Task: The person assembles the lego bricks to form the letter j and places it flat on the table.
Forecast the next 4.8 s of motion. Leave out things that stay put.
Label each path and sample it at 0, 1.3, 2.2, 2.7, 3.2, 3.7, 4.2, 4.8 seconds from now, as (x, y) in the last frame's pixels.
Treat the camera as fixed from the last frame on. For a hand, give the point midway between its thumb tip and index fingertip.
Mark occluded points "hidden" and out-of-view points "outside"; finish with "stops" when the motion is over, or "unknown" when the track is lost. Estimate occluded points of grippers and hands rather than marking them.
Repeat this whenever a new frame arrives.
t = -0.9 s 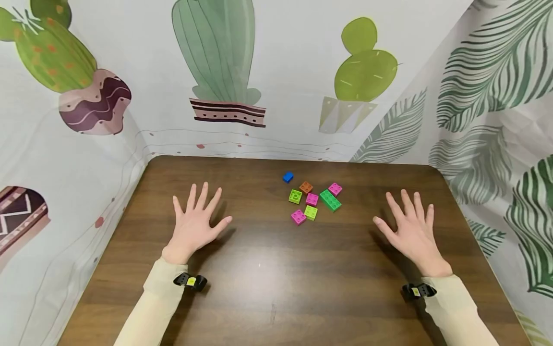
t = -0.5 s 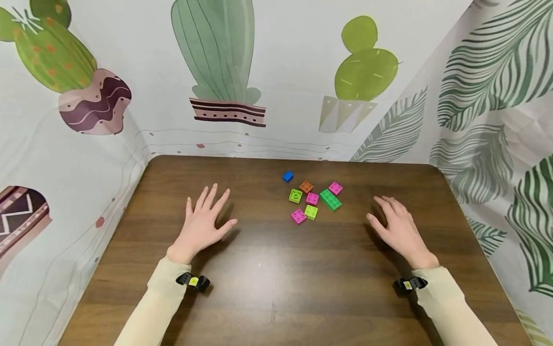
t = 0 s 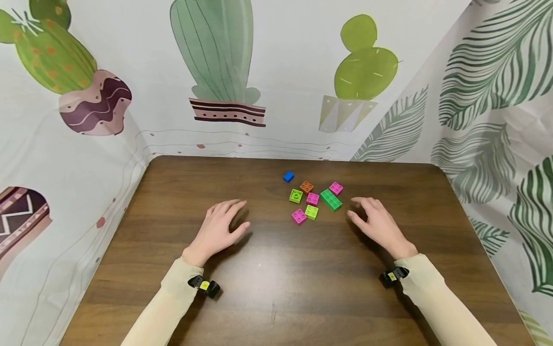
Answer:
long green lego brick: (331, 199) (331, 200) (325, 217) (307, 233) (294, 243) stops
left hand: (248, 213) (264, 222) (264, 224) (271, 232) (282, 241) (290, 246) stops
right hand: (352, 207) (340, 207) (336, 224) (318, 238) (304, 247) stops

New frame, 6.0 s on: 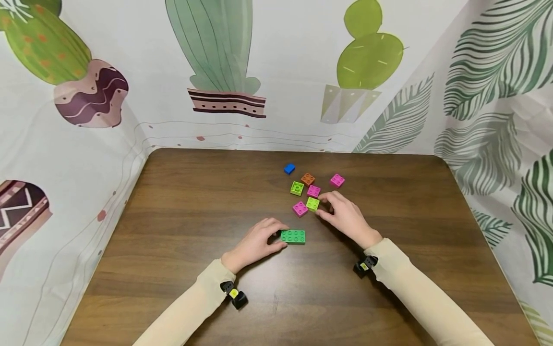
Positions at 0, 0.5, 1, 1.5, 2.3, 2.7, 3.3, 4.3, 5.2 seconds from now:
lime square lego brick: (313, 204) (312, 204) (315, 206) (319, 211) (314, 224) (311, 228) (306, 233) stops
right hand: (319, 206) (316, 206) (320, 208) (323, 214) (318, 227) (315, 230) (310, 236) (304, 237) (304, 238)

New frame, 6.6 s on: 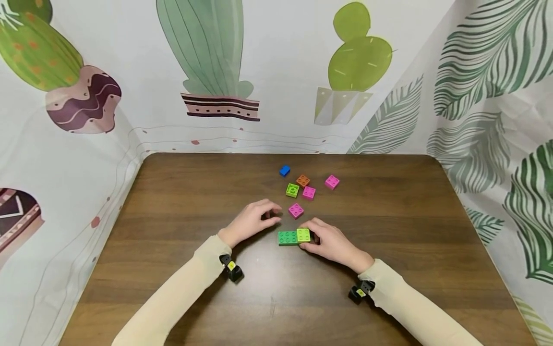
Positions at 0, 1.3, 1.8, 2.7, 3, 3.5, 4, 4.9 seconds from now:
lime square lego brick: (292, 190) (293, 190) (287, 194) (279, 218) (279, 228) (278, 234) (279, 234) (279, 229)
left hand: (282, 216) (293, 189) (288, 194) (280, 217) (283, 225) (280, 228) (278, 231) (282, 233)

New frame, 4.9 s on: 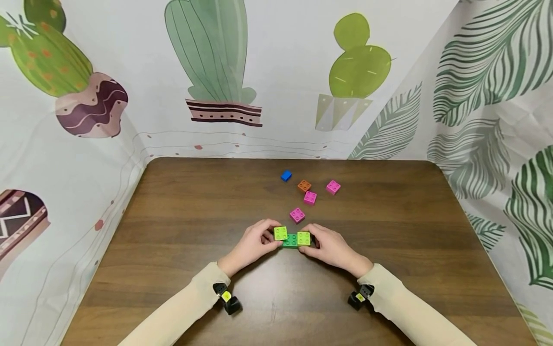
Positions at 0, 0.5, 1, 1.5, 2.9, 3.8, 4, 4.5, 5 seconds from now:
left hand: (283, 236) (281, 236) (283, 239) (283, 240) (298, 239) (301, 238) stops
right hand: (301, 243) (301, 243) (301, 243) (302, 243) (307, 238) (305, 237) (306, 237) (315, 225) (333, 202)

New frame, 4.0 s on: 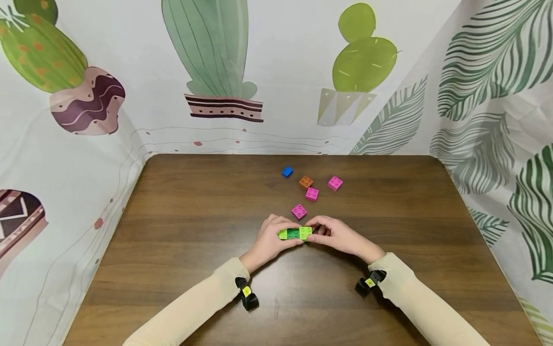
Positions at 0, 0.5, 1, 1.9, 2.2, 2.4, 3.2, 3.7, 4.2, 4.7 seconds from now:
pink square lego brick: (335, 183) (335, 183) (335, 183) (335, 183) (334, 182) (335, 183) (333, 198) (327, 208) (320, 218) (313, 226)
right hand: (309, 234) (318, 222) (336, 198) (339, 183) (338, 183) (338, 184) (337, 198) (330, 209) (322, 219) (314, 227)

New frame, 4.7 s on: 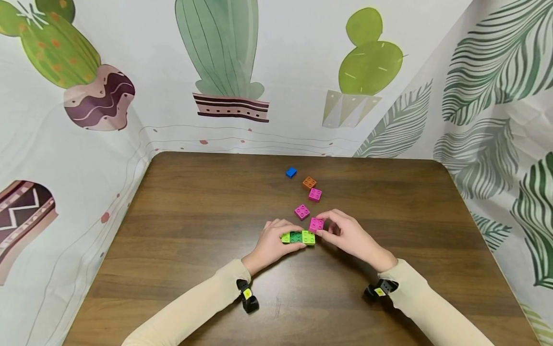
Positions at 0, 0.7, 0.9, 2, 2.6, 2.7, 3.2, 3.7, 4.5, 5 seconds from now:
right hand: (317, 227) (313, 235) (312, 236) stops

